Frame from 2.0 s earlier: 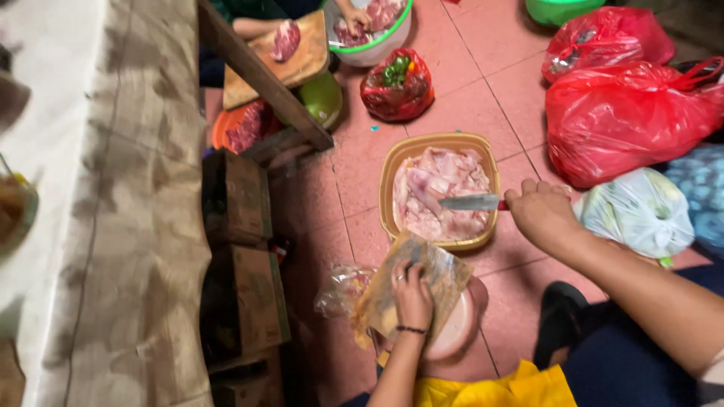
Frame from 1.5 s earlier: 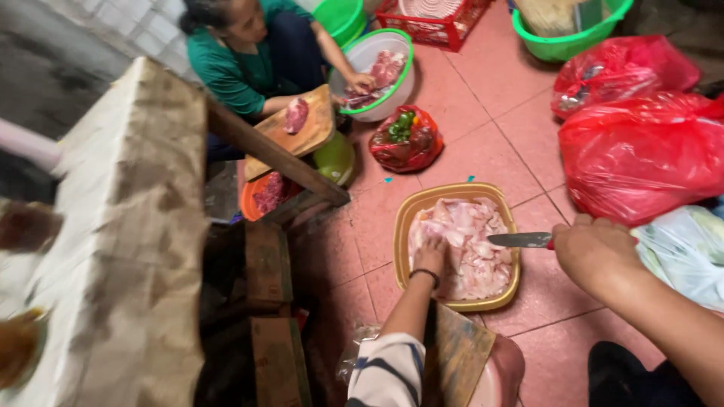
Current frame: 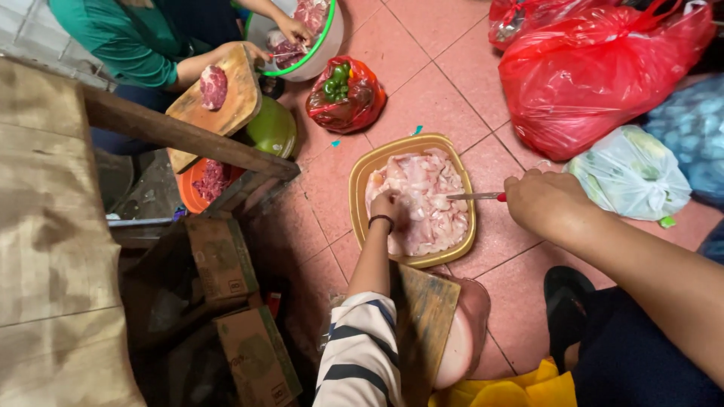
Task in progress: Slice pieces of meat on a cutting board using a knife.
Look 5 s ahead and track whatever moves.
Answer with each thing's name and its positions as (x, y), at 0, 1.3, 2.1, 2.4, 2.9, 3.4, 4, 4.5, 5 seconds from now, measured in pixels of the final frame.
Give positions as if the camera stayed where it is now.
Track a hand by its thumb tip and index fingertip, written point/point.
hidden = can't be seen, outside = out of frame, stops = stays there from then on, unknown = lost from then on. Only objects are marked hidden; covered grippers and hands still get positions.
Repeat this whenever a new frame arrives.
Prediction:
red-handled knife: (481, 197) (406, 233) (410, 204) (408, 198) (420, 191) (419, 233) (433, 268) stops
large piece of raw meat: (398, 210) (373, 203) (373, 212) (371, 222) (346, 272) (402, 284) (411, 292) (410, 287) (411, 285)
left hand: (400, 199)/(400, 194) (351, 200)/(348, 195) (358, 201)/(355, 191) (357, 216)/(352, 197) (331, 279)/(326, 257) (389, 288)/(369, 281) (397, 283)/(381, 274) (406, 284)/(367, 277) (397, 281)/(385, 270)
right hand: (520, 183)/(522, 195) (462, 263)/(453, 257) (450, 233)/(449, 230) (447, 227)/(447, 217) (466, 212)/(468, 208) (475, 251)/(482, 248) (471, 319)/(479, 306) (473, 313)/(478, 301) (474, 325)/(475, 309)

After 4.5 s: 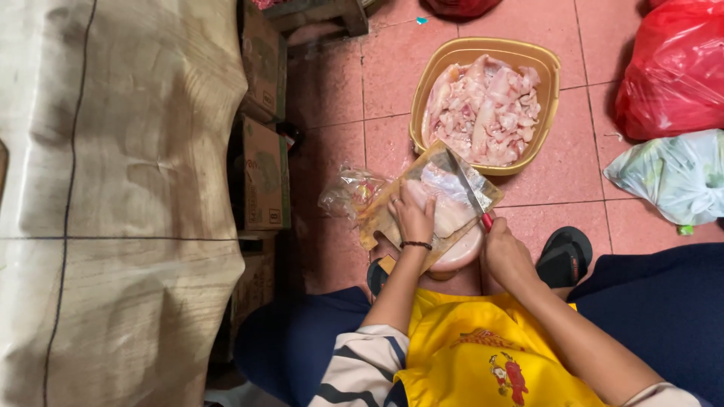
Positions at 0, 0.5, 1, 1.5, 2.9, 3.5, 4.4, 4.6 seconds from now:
red-handled knife: (472, 194) (466, 196) (447, 202) (445, 201) (441, 190) (450, 188) (450, 190) (451, 195)
left hand: (435, 201)/(403, 181) (429, 195)/(424, 180) (428, 193)/(418, 179) (428, 192)/(422, 181) (430, 190)/(424, 181) (433, 190)/(425, 182) (452, 208)/(423, 182) (449, 209)/(427, 182)
right hand: (490, 240)/(496, 234) (486, 250)/(490, 240) (476, 238)/(475, 221) (484, 240)/(477, 224) (469, 216)/(466, 209) (475, 215)/(483, 213) (473, 222)/(481, 220) (478, 234)/(483, 224)

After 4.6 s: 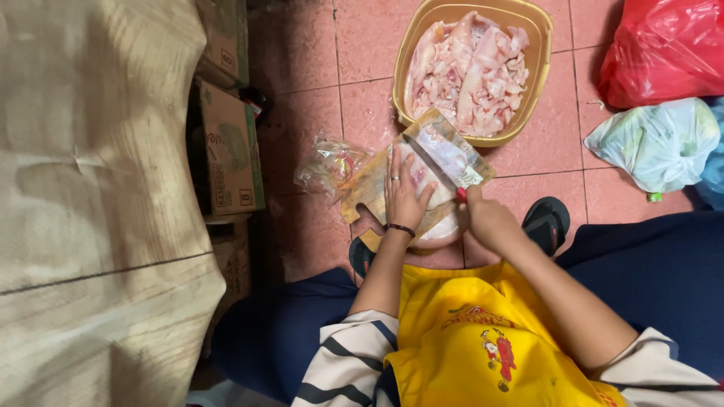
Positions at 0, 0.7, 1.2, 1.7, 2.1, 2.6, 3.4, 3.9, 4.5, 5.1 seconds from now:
red-handled knife: (439, 170) (434, 174) (441, 190) (440, 172) (441, 181) (438, 179) (419, 155) (440, 180) (431, 168) (452, 186)
large piece of raw meat: (432, 174) (431, 168) (430, 169) (428, 166) (426, 165) (424, 165) (425, 160) (424, 163) (425, 167) (415, 183)
left hand: (437, 186)/(413, 156) (433, 184)/(416, 158) (433, 185)/(413, 158) (431, 182)/(412, 156) (433, 182)/(412, 157) (433, 181)/(411, 158) (435, 178)/(412, 156) (432, 180)/(412, 157) (429, 185)/(409, 161) (402, 190)/(419, 172)
right hand: (468, 211)/(472, 200) (465, 213)/(464, 201) (470, 237)/(472, 230) (462, 214)/(470, 203) (470, 220)/(477, 217) (481, 219)/(478, 208) (452, 192)/(456, 184) (471, 221)/(480, 208) (461, 203)/(467, 199) (488, 237)/(493, 227)

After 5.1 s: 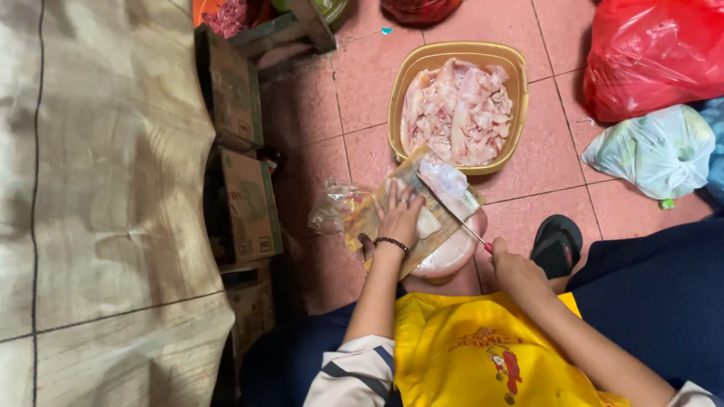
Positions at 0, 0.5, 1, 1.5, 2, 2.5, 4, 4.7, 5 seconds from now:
red-handled knife: (456, 215) (458, 214) (452, 213) (455, 213) (450, 218) (443, 227) (437, 215) (439, 218) (430, 210)
large piece of raw meat: (421, 215) (406, 229) (414, 225) (415, 209) (416, 220) stops
left hand: (409, 222)/(423, 205) (401, 215)/(392, 214) (412, 223)/(401, 213) (428, 230)/(412, 211) (418, 216)/(415, 206) (428, 213)/(420, 205) (424, 211)/(419, 203) stops
right hand: (496, 261)/(500, 251) (490, 257)/(499, 256) (489, 259)/(496, 255) (491, 260)/(498, 254) (477, 261)/(486, 257) (470, 261)/(474, 263) (462, 252)/(468, 249) (466, 257)/(478, 254) (452, 244)/(461, 242)

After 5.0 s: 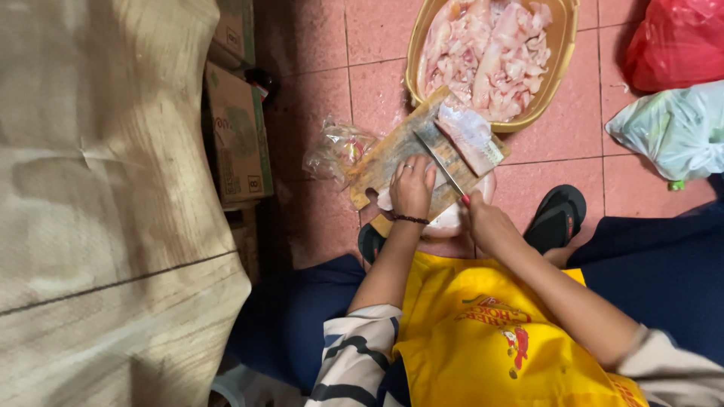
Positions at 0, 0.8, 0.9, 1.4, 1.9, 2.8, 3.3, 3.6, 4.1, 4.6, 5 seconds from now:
red-handled knife: (443, 170) (451, 181) (453, 183) (462, 205) (452, 183) (452, 187) (428, 169) (457, 198) (440, 182) (456, 202) (448, 189)
large piece of raw meat: (421, 181) (418, 184) (419, 184) (420, 187) (415, 184) (414, 185) (409, 187) stops
right hand: (464, 209)/(472, 208) (479, 224)/(486, 220) (479, 228)/(489, 221) (482, 247)/(492, 242) (479, 229)/(487, 223) (478, 229)/(483, 222) (453, 211)/(461, 204) (480, 239)/(488, 231) (468, 227)/(471, 217) (478, 242)/(486, 235) (477, 234)/(484, 227)

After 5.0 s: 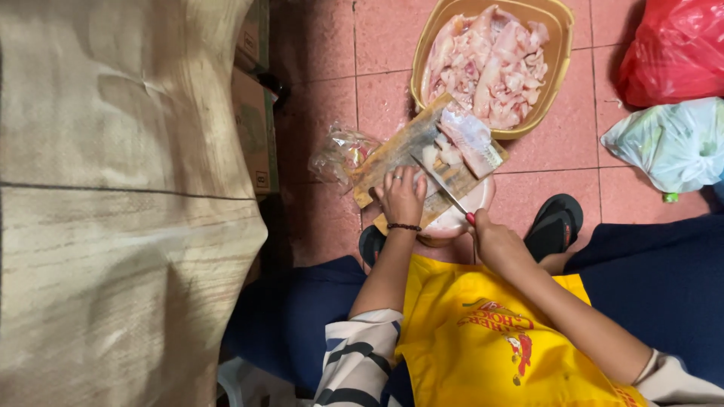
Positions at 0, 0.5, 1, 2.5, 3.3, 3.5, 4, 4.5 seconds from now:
red-handled knife: (445, 190) (447, 209) (445, 171) (452, 177) (436, 164) (459, 191) (440, 167) (439, 172)
large piece of raw meat: (405, 188) (405, 188) (407, 183) (416, 176) stops
left hand: (423, 178)/(417, 170) (421, 176)/(411, 174) (431, 183)/(417, 163) (434, 163)/(428, 164) stops
right hand: (473, 233)/(480, 227) (467, 250)/(472, 242) (465, 207)/(474, 208) (477, 211)/(485, 215) (459, 195)/(464, 200) (477, 223)/(488, 227) (465, 197)/(469, 205) (462, 183)/(471, 214)

